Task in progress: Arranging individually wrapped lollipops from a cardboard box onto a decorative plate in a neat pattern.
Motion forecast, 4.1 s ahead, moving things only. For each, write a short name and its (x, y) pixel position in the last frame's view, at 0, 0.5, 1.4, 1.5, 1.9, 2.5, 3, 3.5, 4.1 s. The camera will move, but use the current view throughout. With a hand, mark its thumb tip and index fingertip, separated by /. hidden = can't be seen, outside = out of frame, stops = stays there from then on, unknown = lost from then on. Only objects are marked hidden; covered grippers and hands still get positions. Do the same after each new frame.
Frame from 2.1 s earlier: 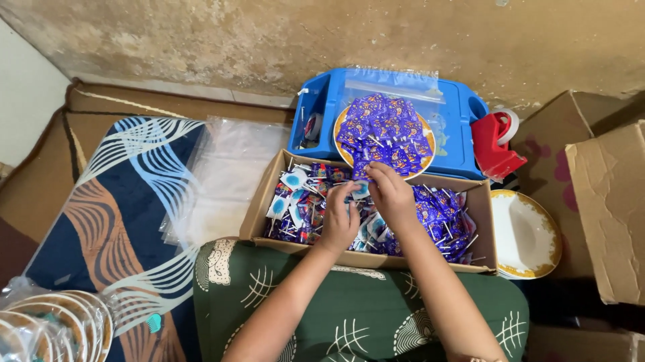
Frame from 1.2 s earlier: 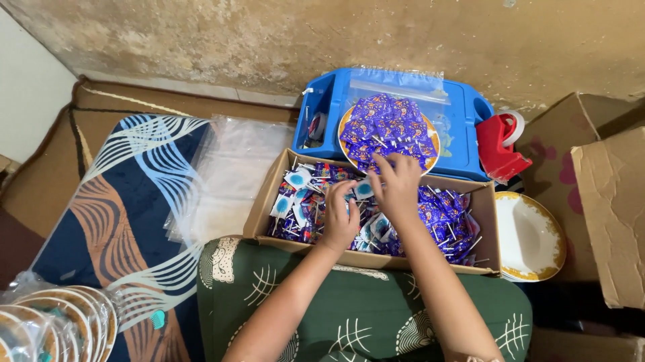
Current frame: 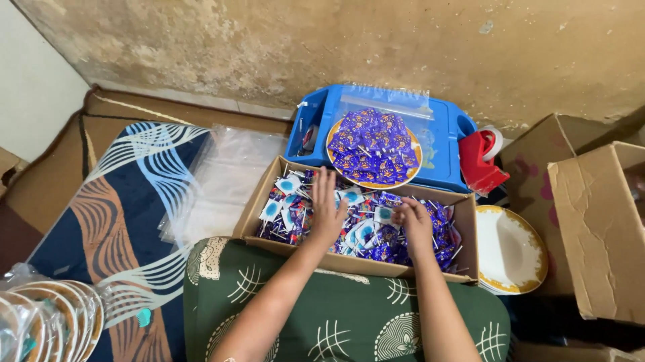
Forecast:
gold-rimmed plate of purple lollipops: (374, 150) (374, 151) (373, 151) (374, 152) (378, 154) (385, 156) (390, 155) (387, 148) (391, 137)
clear plastic bag: (384, 112) (384, 112) (383, 118) (384, 118) (384, 121) (385, 136) (384, 142) (380, 155) (379, 164)
left hand: (345, 194)/(331, 171) (318, 164)/(310, 148) (324, 151)/(323, 151) (323, 151)/(323, 152) (326, 161)/(325, 162) (333, 174)/(332, 174) (337, 190)/(338, 191) (332, 211)/(332, 211) (318, 227)/(317, 227)
right hand: (405, 205)/(403, 198) (410, 174)/(406, 166) (407, 175)/(407, 173) (407, 176)/(407, 173) (411, 181)/(412, 178) (413, 184)/(411, 181) (412, 186)/(417, 177) (402, 179)/(408, 172) (403, 167)/(412, 162)

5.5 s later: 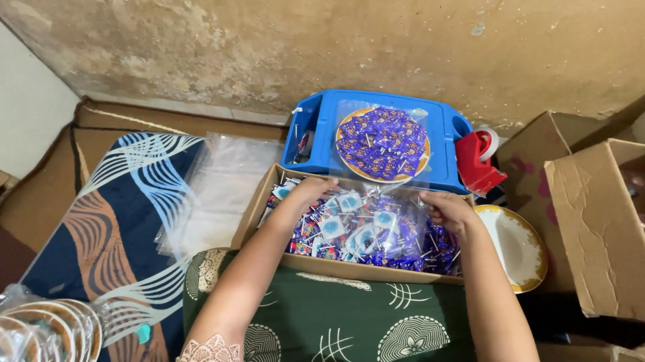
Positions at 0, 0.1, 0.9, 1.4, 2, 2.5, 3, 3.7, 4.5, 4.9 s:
gold-rimmed plate of purple lollipops: (383, 145) (383, 145) (383, 159) (387, 164) (388, 164) (386, 161) (377, 175) (238, 212) (107, 239) (84, 237)
clear plastic bag: (381, 166) (382, 166) (383, 167) (387, 169) (387, 168) (386, 167) (377, 180) (239, 211) (110, 239) (86, 237)
left hand: (338, 177)/(338, 185) (338, 181)/(335, 183) (334, 191)/(333, 192) (332, 199)/(339, 199) (337, 205)/(340, 204) (326, 194)/(347, 193) (335, 188)/(349, 185) (230, 218)/(239, 203) (108, 267)/(101, 260) (65, 264)/(41, 264)
right hand: (421, 194)/(420, 199) (421, 197)/(418, 198) (432, 208)/(429, 207) (439, 204)/(437, 206) (409, 196)/(403, 197) (401, 191)/(403, 195) (397, 207)/(399, 199) (327, 201)/(312, 187) (176, 224)/(170, 210) (150, 231)/(146, 216)

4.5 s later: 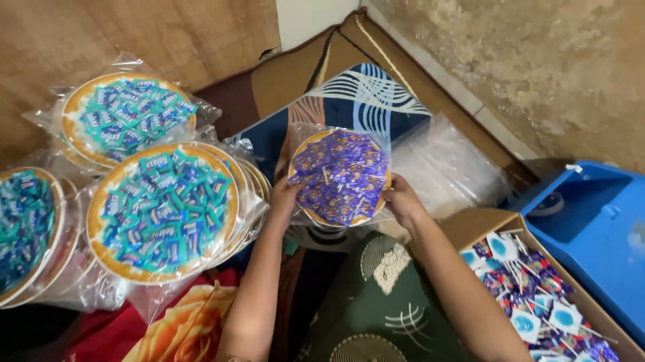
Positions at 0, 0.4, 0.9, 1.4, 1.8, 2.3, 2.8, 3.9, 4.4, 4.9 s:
gold-rimmed plate of purple lollipops: (340, 177) (315, 154) (312, 152) (314, 159) stops
clear plastic bag: (340, 177) (315, 153) (313, 151) (315, 159) stops
left hand: (307, 185)/(304, 174) (283, 158)/(267, 143) (301, 159)/(283, 140) (429, 232)/(434, 213) outside outside outside outside/(642, 334) (587, 281)/(577, 252) (601, 278)/(580, 245)
right hand: (378, 194)/(379, 176) (344, 175)/(347, 158) (348, 175)/(356, 163) (506, 268)/(502, 257) outside outside outside outside outside outside

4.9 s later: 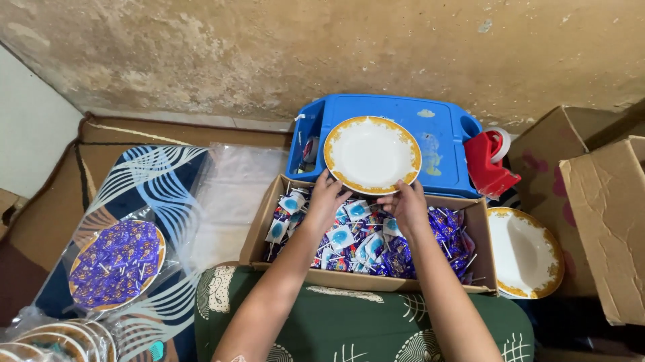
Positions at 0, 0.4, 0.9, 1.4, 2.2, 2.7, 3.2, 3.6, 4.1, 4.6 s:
clear plastic bag: (232, 203) (232, 203) (232, 203) (232, 203) (186, 188) (259, 238) (339, 182) (314, 179) (324, 183) (375, 140)
left hand: (342, 179)/(328, 166) (258, 208)/(255, 193) (231, 256)/(223, 237) (223, 260)/(224, 246) (174, 220)/(171, 214) (241, 232)/(234, 203) (297, 188)/(306, 192) (292, 170)/(294, 170) (292, 172)/(290, 179) (316, 179)/(311, 169)
right hand: (399, 180)/(407, 174) (326, 218)/(320, 214) (218, 245)/(210, 244) (224, 251)/(230, 250) (195, 214)/(190, 214) (275, 223)/(265, 230) (429, 138)/(449, 111) (364, 233)/(361, 234) (374, 197)/(373, 170) (426, 183)/(431, 165)

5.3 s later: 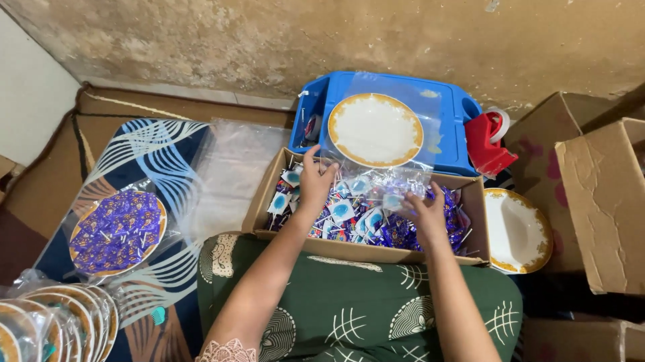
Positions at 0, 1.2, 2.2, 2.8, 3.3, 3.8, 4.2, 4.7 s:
empty white gold-rimmed plate: (375, 131) (375, 131) (375, 131) (375, 131) (375, 131) (375, 131) (375, 134) (390, 144)
clear plastic bag: (381, 141) (383, 126) (374, 86) (373, 98) (374, 92) (374, 94) (377, 96) (379, 108)
left hand: (336, 167)/(318, 148) (323, 148)/(324, 137) (338, 83)/(335, 82) (342, 91)/(340, 79) (336, 98)/(343, 95) (332, 97)/(324, 92) (335, 105)/(326, 103) (345, 133)/(342, 141)
right hand: (408, 192)/(435, 183) (433, 169)/(445, 165) (423, 94)/(429, 103) (416, 109)/(419, 114) (418, 109)/(416, 112) (417, 110)/(416, 115) (412, 121)/(415, 118) (429, 140)/(431, 139)

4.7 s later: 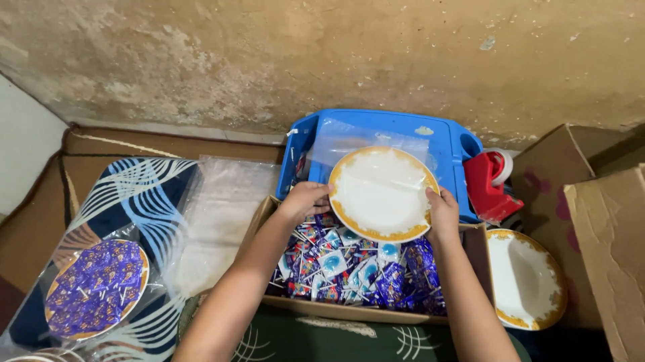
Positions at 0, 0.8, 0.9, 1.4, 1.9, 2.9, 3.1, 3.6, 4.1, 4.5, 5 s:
purple wrapped lollipop: hidden hidden hidden hidden hidden hidden hidden hidden (425, 260) (413, 263) (387, 244)
left hand: (335, 185)/(332, 190) (327, 187)/(325, 189) (325, 187)/(324, 188) (332, 271)/(329, 257) (331, 265)/(329, 257) (356, 268)/(359, 263) (355, 268)/(358, 257) (378, 274)/(377, 268) (361, 275)/(365, 276) (315, 259)/(316, 252) (320, 259)/(320, 259)
right hand: (428, 187)/(429, 185) (425, 198)/(421, 205) (427, 200)/(421, 207) (380, 257)/(374, 251) (416, 251)/(426, 239) (377, 277)/(378, 262) (401, 257)/(409, 258) (431, 264)/(434, 260) (434, 264)/(434, 259) (423, 260)/(421, 260) (419, 250)/(415, 251)

